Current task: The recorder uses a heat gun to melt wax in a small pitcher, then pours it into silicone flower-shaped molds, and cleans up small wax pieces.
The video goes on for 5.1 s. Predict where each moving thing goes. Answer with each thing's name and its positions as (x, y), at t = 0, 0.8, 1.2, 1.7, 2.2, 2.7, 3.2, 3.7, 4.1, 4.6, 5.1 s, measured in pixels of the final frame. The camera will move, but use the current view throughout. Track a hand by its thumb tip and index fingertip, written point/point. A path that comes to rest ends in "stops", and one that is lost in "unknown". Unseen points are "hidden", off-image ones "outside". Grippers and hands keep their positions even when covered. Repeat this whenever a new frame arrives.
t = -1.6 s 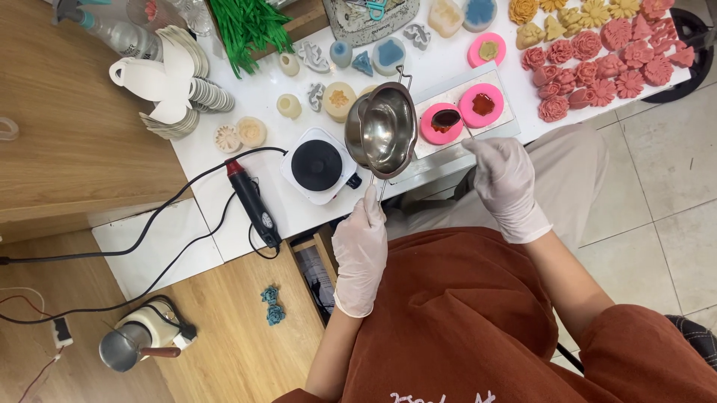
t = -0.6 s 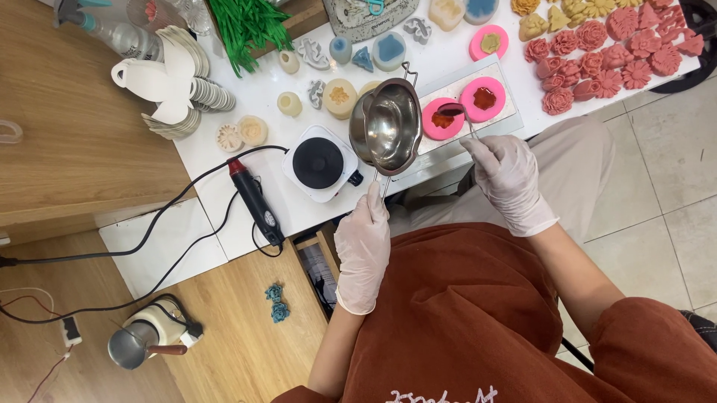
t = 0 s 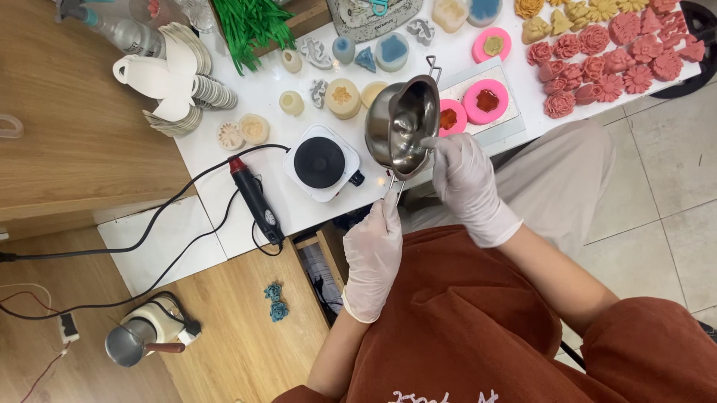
steel melting pot with wire handle: (401, 127) (391, 134) (392, 133) (392, 135) (395, 137) (402, 138) (406, 141) (388, 139) (392, 135) stops
small metal spoon: (412, 139) (461, 108) (462, 111) (459, 117) (456, 117) (441, 118) (416, 154) (456, 117) (462, 111) (458, 115) (401, 153)
left hand: (389, 205)/(390, 189) (381, 201)/(378, 203) (381, 199)/(378, 206) (381, 206)/(379, 192) (382, 205)/(380, 188) (385, 210)/(384, 186) (395, 206)/(391, 203) (376, 207)/(373, 206) (379, 204)/(377, 202) (379, 204)/(377, 197) (381, 204)/(382, 190)
right hand: (438, 149)/(429, 140) (494, 140)/(484, 127) (484, 169)/(467, 148) (482, 166)/(464, 151) (480, 164)/(461, 148) (478, 141)/(468, 133) (443, 151)/(428, 154) (515, 115)/(492, 115) (486, 159)/(466, 144) (490, 151)/(475, 135) (427, 152)/(417, 149)

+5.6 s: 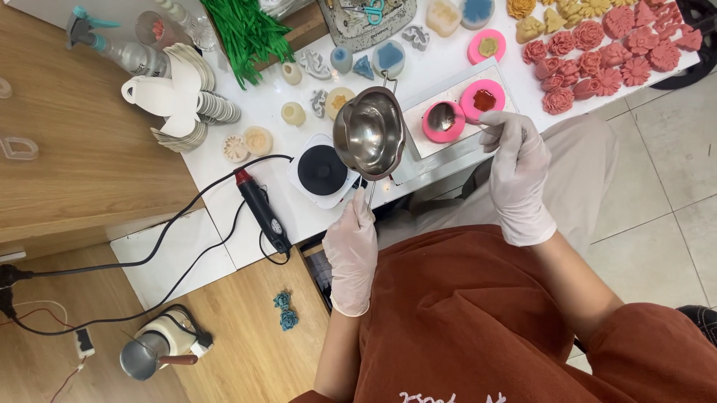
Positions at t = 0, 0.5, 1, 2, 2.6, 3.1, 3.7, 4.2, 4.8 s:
steel melting pot with wire handle: (370, 133) (376, 133) (376, 133) (336, 168) (346, 135) stops
small metal spoon: (447, 118) (455, 116) (440, 118) (326, 182) (337, 157) stops
small round cream wax piece: hidden hidden hidden outside outside outside outside outside (303, 380)
left hand: (363, 200)/(366, 200) (367, 199)/(367, 202) (362, 194)/(373, 211) (330, 229)/(345, 222) outside (293, 392)/(277, 401) (296, 394)/outside outside (317, 371)/(290, 374)
right hand: (511, 122)/(489, 120) (480, 162)/(463, 142) (486, 146)/(473, 133) (337, 160)/(334, 155) (355, 158)/(356, 134) (301, 269)/(286, 251) outside outside outside/(296, 386)

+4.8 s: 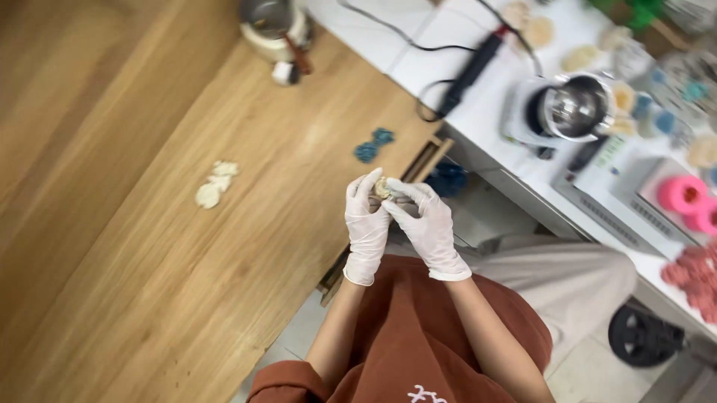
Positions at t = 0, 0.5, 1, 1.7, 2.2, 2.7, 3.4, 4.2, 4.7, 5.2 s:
small round cream wax piece: (382, 188) (533, 203) (586, 116) (588, 131) stops
left hand: (392, 196)/(377, 173) (522, 231)/(520, 190) (419, 228)/(409, 208) (271, 205)/(230, 212) (302, 194)/(266, 185) (505, 172)/(499, 140) (565, 131)/(567, 123) (595, 154)/(593, 146) (543, 178)/(541, 169) (629, 134)/(622, 121)
right hand: (387, 206)/(392, 183) (554, 210)/(557, 202) (597, 117)/(605, 114) (520, 87)/(524, 82) (621, 127)/(626, 116) (598, 126)/(607, 122) (637, 104)/(644, 105) outside outside outside

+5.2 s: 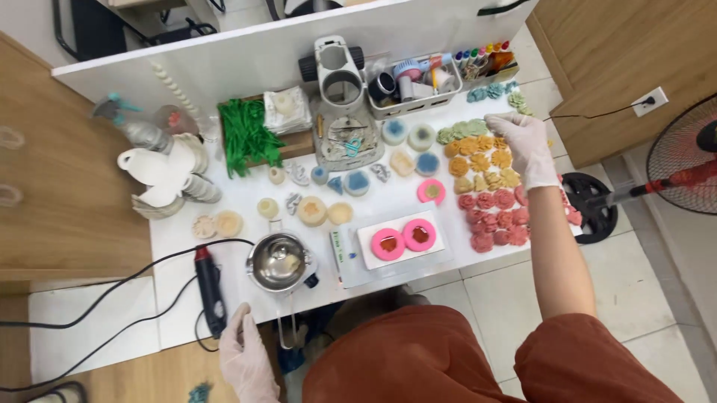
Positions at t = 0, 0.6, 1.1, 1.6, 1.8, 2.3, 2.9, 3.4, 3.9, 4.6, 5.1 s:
large scalloped cream wax piece: outside outside outside outside outside outside hidden hidden outside (303, 285) (303, 274)
triangular cream wax piece: outside outside outside outside outside outside hidden hidden outside (250, 356) (279, 312)
lumpy cream wax figure: outside outside outside outside outside outside outside outside outside (226, 351) (261, 305)
left hand: (250, 318)/(244, 307) (261, 325)/(247, 321) (265, 313)/(255, 308) (230, 378)/(216, 376) outside outside outside outside outside (199, 364)/(231, 341) (234, 301)/(258, 286)
right hand: (489, 120)/(489, 120) (455, 74)/(454, 75) (457, 81)/(457, 83) (346, 162)/(341, 165) (228, 370)/(226, 371) outside outside outside outside (296, 295)/(292, 286) (298, 278)/(285, 260)

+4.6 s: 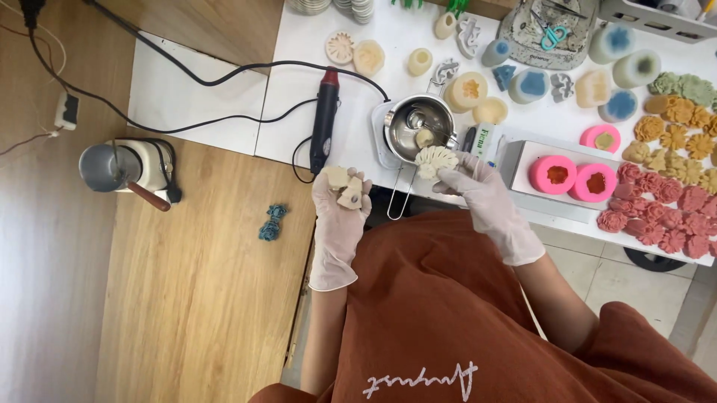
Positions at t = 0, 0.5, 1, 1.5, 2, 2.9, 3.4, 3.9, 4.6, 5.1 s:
large scalloped cream wax piece: (435, 162) (467, 150) (468, 146) (454, 153) (444, 156) (426, 155) (423, 167) (415, 152) (446, 192) (416, 145)
triangular cream wax piece: (352, 196) (405, 175) (429, 184) (424, 186) (418, 185) (407, 185) (414, 199) (404, 189) (415, 247) (372, 219)
lumpy cream wax figure: (337, 178) (400, 156) (441, 165) (439, 171) (430, 170) (425, 168) (429, 178) (418, 166) (423, 222) (377, 205)
left hand: (314, 176)/(347, 173) (384, 137)/(405, 135) (442, 139)/(444, 135) (434, 134)/(450, 146) (430, 130)/(450, 144) (410, 135)/(427, 145) (407, 146)/(428, 152) (398, 140)/(413, 135) (410, 195)/(432, 207) (357, 188)/(389, 186)
right hand: (440, 172)/(434, 158) (475, 158)/(465, 127) (481, 149)/(484, 118) (469, 157)/(473, 137) (480, 133)/(493, 125) outside outside unknown

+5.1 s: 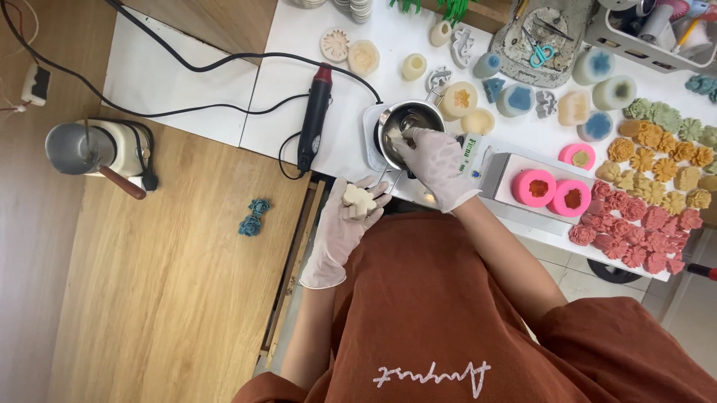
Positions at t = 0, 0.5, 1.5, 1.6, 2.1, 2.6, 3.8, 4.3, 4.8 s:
triangular cream wax piece: (353, 212) (364, 212) (391, 208) (390, 203) (366, 201) (396, 185) hidden hidden hidden
lumpy cream wax figure: (358, 198) (373, 197) (410, 173) (415, 160) (403, 158) (423, 167) stops
left hand: (339, 180)/(371, 179) (352, 180)/(380, 172) (383, 176)/(417, 188) (384, 179)/(413, 183) (357, 189)/(376, 175) (355, 173)/(384, 162) (348, 181)/(374, 168) (289, 211)/(302, 191) outside
right hand: (394, 141)/(406, 138) (414, 180)/(414, 156) (430, 168)/(417, 170) (431, 157)/(422, 161) (404, 151)/(412, 150) (406, 202)/(398, 156) (405, 153)/(405, 140) (306, 177)/(300, 165) (234, 280)/(218, 277)

